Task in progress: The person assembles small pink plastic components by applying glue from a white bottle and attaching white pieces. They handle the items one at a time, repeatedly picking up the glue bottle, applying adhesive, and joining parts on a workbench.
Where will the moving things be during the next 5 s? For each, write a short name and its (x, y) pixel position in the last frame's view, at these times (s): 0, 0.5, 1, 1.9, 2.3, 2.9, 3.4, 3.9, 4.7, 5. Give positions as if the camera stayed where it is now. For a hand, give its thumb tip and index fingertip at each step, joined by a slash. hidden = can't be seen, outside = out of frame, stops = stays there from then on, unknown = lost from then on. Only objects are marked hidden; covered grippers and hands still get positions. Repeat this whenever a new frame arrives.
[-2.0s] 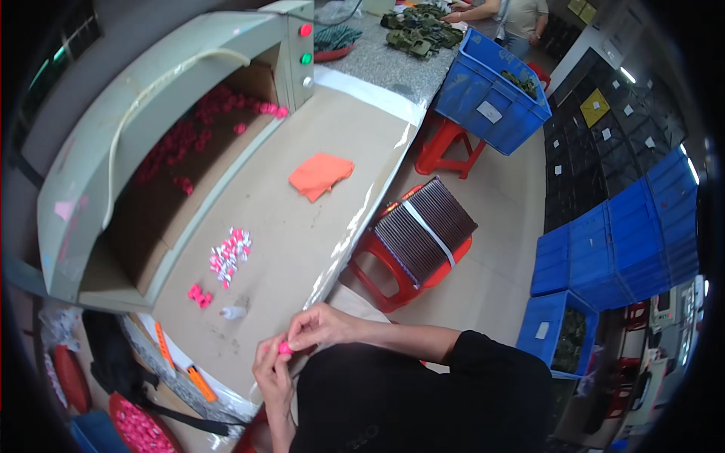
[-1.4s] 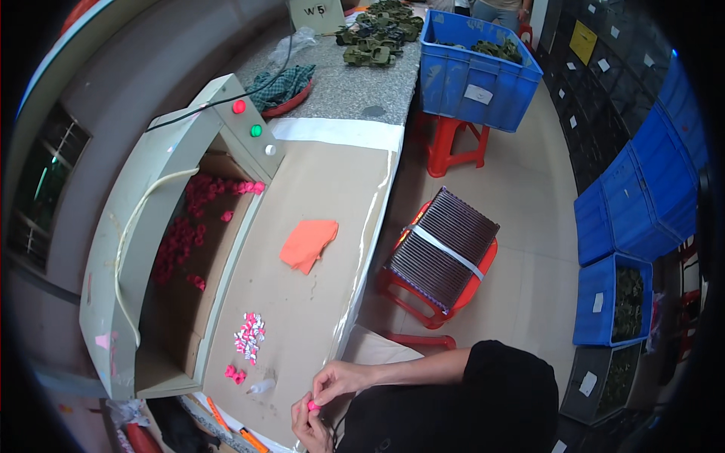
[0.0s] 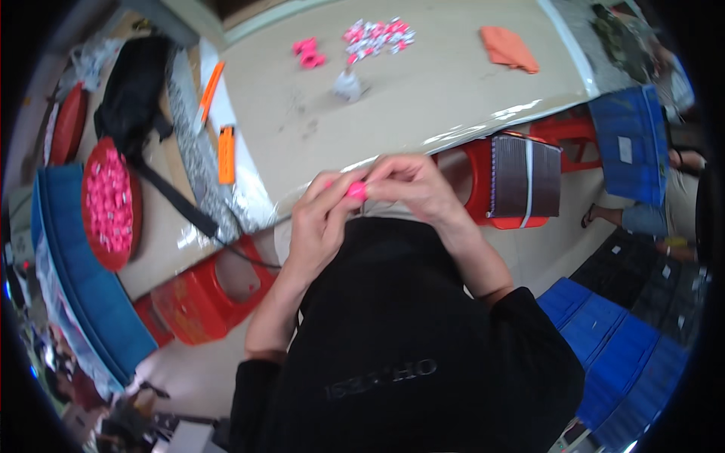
pink plastic toy body: (357, 190) (383, 186) (388, 180) (380, 177) (363, 169) (375, 165) (388, 165) (390, 162) (399, 162) (397, 161)
pink plastic toy body: (328, 183) (355, 180) (358, 172) (354, 195) hidden hidden hidden hidden hidden hidden
left hand: (352, 195)/(361, 171) (383, 190)/(387, 167) (386, 181)/(394, 158) (381, 186)/(382, 162) (349, 178)/(348, 159) (361, 171)/(358, 155) (372, 171)/(371, 150) (379, 167)/(377, 150) (388, 168)/(386, 150) (374, 160)/(377, 143)
right hand: (372, 185)/(368, 187) (398, 182)/(394, 180) (399, 183)/(398, 176) (389, 191)/(388, 177) (382, 192)/(382, 174) (393, 192)/(394, 177) (406, 191)/(405, 176) (405, 191)/(403, 174) (412, 190)/(410, 175) (423, 191)/(419, 176)

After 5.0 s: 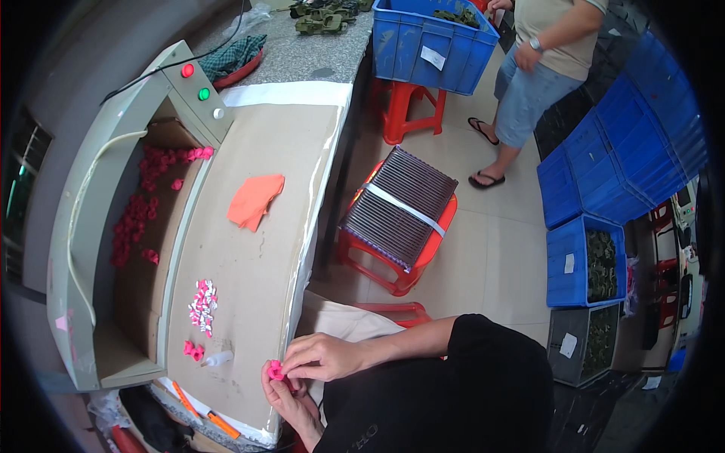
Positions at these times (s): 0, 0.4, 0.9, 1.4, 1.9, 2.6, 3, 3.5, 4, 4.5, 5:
pink plastic toy body: (275, 370) (282, 379) (292, 373) (295, 381) (284, 385) (279, 389) (263, 410) (239, 439) hidden hidden hidden
pink plastic toy body: hidden (294, 388) (306, 388) (302, 391) (302, 394) (297, 401) (301, 398) (247, 450) hidden hidden hidden
pink plastic toy body: (198, 353) (198, 353) (198, 353) (198, 353) (198, 353) (198, 353) (198, 353) (198, 353) (198, 353) (198, 353) (224, 371)
left hand: (269, 378)/(266, 361) (263, 377)/(275, 367) (273, 373)/(288, 359) (278, 376)/(288, 372) (285, 382)/(288, 375) (280, 385)/(287, 380) (278, 383)/(284, 378) (223, 438)/(235, 423) outside (203, 352)/(193, 352) (232, 369)/(223, 363)
right hand: (296, 377)/(285, 373) (313, 305)/(310, 301) (412, 102)/(421, 100) (353, 221)/(349, 217) (380, 140)/(381, 143) (278, 264)/(270, 252) (256, 271)/(250, 262) (264, 258)/(259, 250) (271, 264)/(265, 255) (240, 370)/(213, 343) (227, 352)/(214, 337)

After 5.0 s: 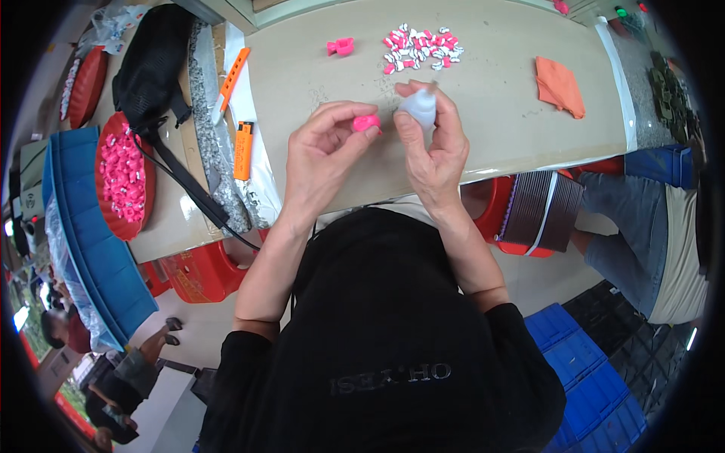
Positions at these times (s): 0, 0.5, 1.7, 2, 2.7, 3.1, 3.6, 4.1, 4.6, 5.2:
white glue bottle: (417, 111) (435, 181) (432, 171) (431, 166) (438, 162) (403, 107) (387, 101) stops
pink plastic toy body: (366, 123) (353, 149) (354, 146) (355, 147) (353, 146) (350, 164) (364, 166) (376, 165) (387, 169) (395, 182)
small white and pink piece: hidden hidden hidden hidden hidden (436, 65) (438, 65) (421, 135) (391, 162) hidden
left hand: (372, 133)/(370, 113) (362, 162)/(359, 134) (361, 157)/(357, 130) (363, 158)/(359, 130) (358, 156)/(350, 132) (368, 181)/(361, 140) (369, 177)/(371, 148) (380, 177)/(371, 150) (393, 181)/(381, 157) (388, 189)/(397, 175)
right hand: (400, 115)/(414, 89) (413, 191)/(433, 156) (414, 179)/(429, 154) (412, 175)/(427, 150) (419, 173)/(432, 144) (397, 117)/(404, 93) (449, 72)/(450, 63) (432, 139)/(425, 129) (398, 170)/(396, 156) (409, 181)/(405, 176)

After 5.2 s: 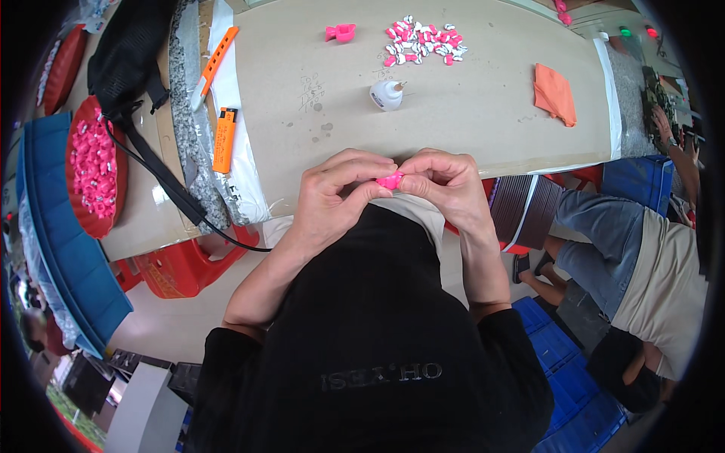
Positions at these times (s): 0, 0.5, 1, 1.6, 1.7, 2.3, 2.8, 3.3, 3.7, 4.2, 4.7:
pink plastic toy body: (390, 180) (392, 182) (391, 185) (390, 190) (393, 193) (393, 192) (386, 182) (386, 181) (384, 163) (381, 169) (387, 171)
left hand: (381, 186)/(392, 172) (380, 185)/(393, 172) (389, 191)/(394, 175) (387, 193)/(396, 179) (386, 194)/(397, 181) (383, 193)/(396, 182) (393, 201)/(396, 162) (393, 196)/(396, 164) (389, 187)/(390, 142) (383, 182)/(390, 146) (384, 184)/(390, 151)
right hand: (404, 180)/(400, 174) (402, 184)/(401, 177) (408, 183)/(401, 180) (407, 186)/(402, 183) (409, 192)/(406, 186) (407, 193)/(404, 188) (404, 172)/(392, 169) (405, 174)/(395, 169) (396, 184)/(396, 172) (392, 188)/(393, 174) (405, 180)/(396, 172)

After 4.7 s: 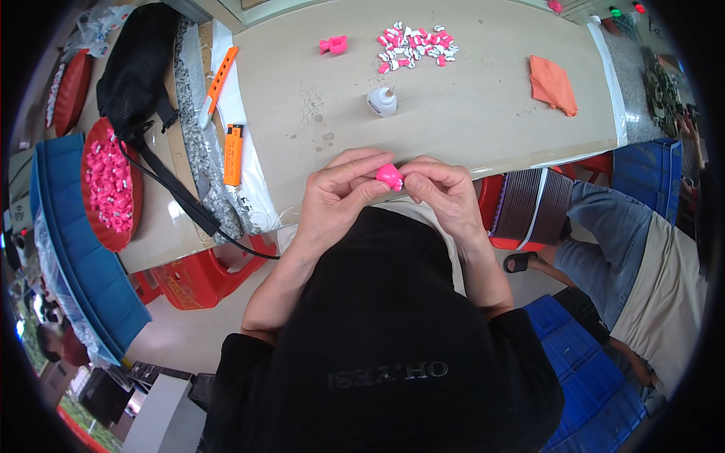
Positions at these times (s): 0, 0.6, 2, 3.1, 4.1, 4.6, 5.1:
white glue bottle: (382, 101) (382, 101) (441, 144) (429, 171) (436, 172) (441, 169) (446, 135)
pink plastic toy body: (389, 176) (392, 182) (327, 162) (328, 162) (327, 163) stops
pink plastic toy body: (333, 45) (333, 45) (356, 145) (352, 145) stops
left hand: (386, 188)/(390, 155) (394, 192)/(395, 168) (357, 159)/(355, 135) stops
right hand: (406, 183)/(398, 175) (407, 182)/(402, 184) (418, 156)/(436, 125) (412, 182)/(426, 154) (418, 182)/(430, 156) (422, 178)/(435, 152) (429, 151)/(440, 121)

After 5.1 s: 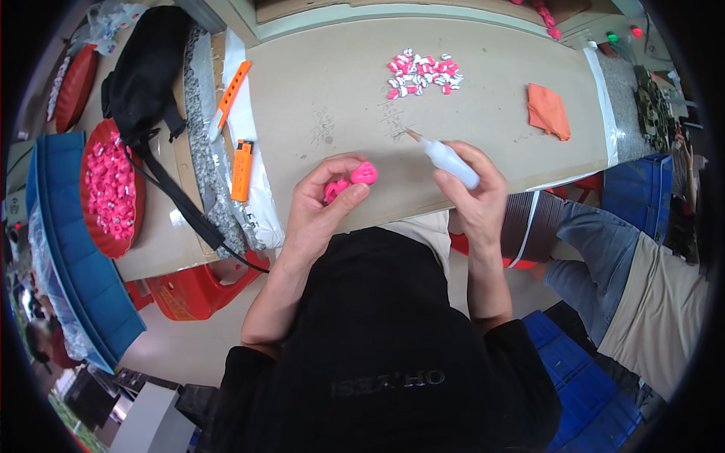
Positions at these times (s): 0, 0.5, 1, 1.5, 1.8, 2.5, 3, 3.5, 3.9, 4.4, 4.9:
white glue bottle: (451, 162) (387, 124) stops
pink plastic toy body: (335, 189) (337, 201) (347, 204) (355, 206) (355, 207) hidden hidden (369, 198) (364, 202) (358, 207) (353, 211)
pink plastic toy body: (364, 174) (363, 185) (376, 192) (388, 195) (388, 198) (401, 208) (401, 212) (401, 212) (397, 207) (393, 204) (393, 189)
small white and pink piece: hidden hidden (435, 106) (405, 189) (397, 190) hidden hidden hidden hidden hidden (403, 194)
left hand: (364, 185)/(363, 163) (363, 198)/(362, 178) (376, 204)/(377, 183) (390, 208)/(389, 189) (386, 206)/(391, 197) (396, 213)/(408, 189) (386, 216)/(410, 192) (381, 215)/(415, 193) (388, 213)/(405, 189) (391, 209)/(404, 185) (388, 205)/(391, 177)
right hand: (433, 176)/(444, 148) (425, 121)/(430, 106) (443, 111)/(446, 108) (418, 195)/(416, 185) (409, 207)/(408, 192) (413, 208)/(412, 203) (411, 215)/(410, 207) (411, 212)/(409, 206) (409, 207)/(407, 203) (410, 203)/(404, 199) (408, 203)/(403, 191)

